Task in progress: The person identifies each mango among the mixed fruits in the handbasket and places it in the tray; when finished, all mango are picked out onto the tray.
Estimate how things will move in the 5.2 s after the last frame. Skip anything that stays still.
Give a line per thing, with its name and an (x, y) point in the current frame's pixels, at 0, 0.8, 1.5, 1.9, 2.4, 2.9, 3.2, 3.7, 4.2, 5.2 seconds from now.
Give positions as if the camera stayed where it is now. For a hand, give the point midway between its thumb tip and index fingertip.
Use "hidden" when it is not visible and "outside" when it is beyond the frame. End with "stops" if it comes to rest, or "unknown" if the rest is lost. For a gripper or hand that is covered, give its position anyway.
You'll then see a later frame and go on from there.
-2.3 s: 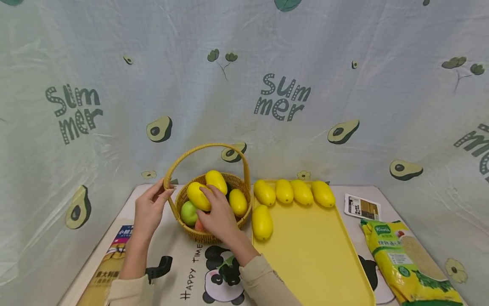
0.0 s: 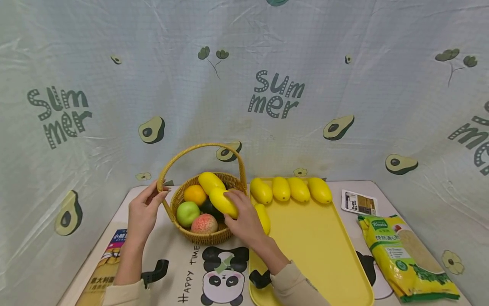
yellow mango: (224, 203) (245, 207) (266, 206) (276, 210) (278, 216) stops
right hand: (221, 204) (242, 208) (264, 207) (273, 209) (275, 216) (275, 215) (274, 214) (263, 208) (246, 200) (215, 185)

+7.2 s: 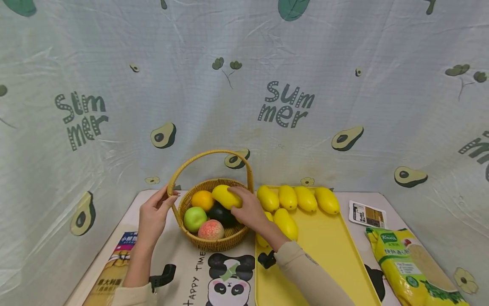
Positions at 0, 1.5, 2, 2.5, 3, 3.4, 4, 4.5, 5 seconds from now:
yellow mango: (227, 197) (271, 203) (291, 207) (306, 213) (306, 222) stops
right hand: (227, 197) (272, 206) (292, 209) (306, 213) (308, 220) (310, 222) (308, 215) (287, 214) (259, 212)

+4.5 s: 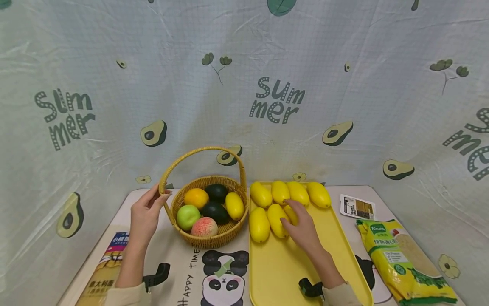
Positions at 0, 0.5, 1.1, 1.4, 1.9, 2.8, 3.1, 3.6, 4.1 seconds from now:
yellow mango: (235, 206) (235, 206) (234, 206) (233, 207) (231, 207) (229, 205) (230, 203) (236, 198) (254, 196)
right hand: (279, 210) (252, 208) (229, 206) (223, 208) (222, 207) (221, 206) (221, 206) (228, 202) (248, 198)

